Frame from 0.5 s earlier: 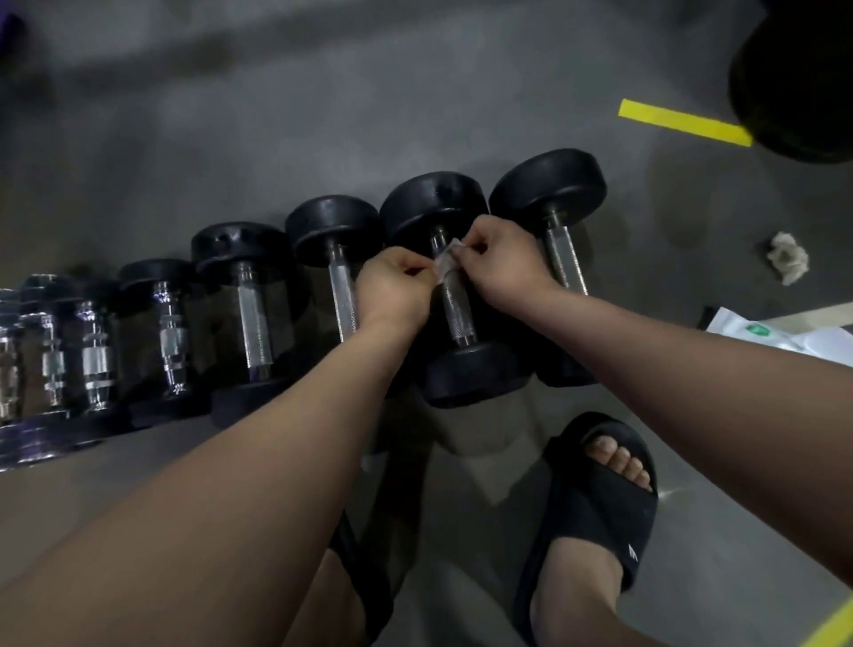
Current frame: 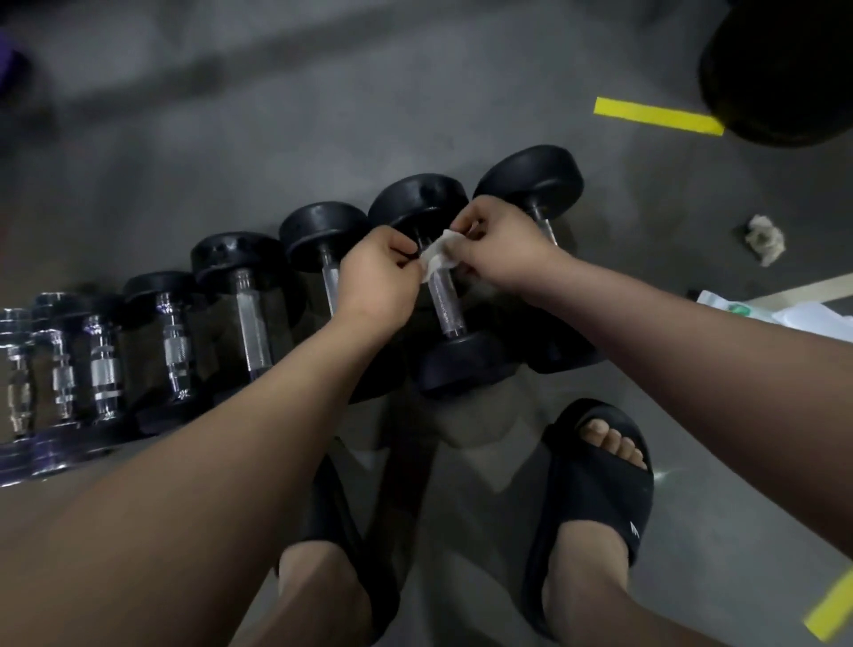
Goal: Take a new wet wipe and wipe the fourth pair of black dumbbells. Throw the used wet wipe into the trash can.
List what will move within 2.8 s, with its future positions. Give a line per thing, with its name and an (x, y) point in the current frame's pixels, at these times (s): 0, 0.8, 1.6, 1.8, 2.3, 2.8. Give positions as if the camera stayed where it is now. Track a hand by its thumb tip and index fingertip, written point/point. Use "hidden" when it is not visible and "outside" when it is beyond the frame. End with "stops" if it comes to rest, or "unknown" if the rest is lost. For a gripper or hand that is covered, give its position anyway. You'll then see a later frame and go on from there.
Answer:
white wet wipe: (439, 253) (534, 256) (669, 199) (669, 157) outside outside
crumpled dirty wet wipe: (764, 240) (764, 240) (754, 221) (725, 189) outside outside
left hand: (417, 257)/(414, 248) (546, 245)/(530, 257) (676, 183)/(668, 193) (675, 150)/(669, 156) outside outside
right hand: (447, 237)/(456, 235) (651, 258)/(646, 270) (764, 212)/(755, 205) (738, 181)/(737, 167) outside outside

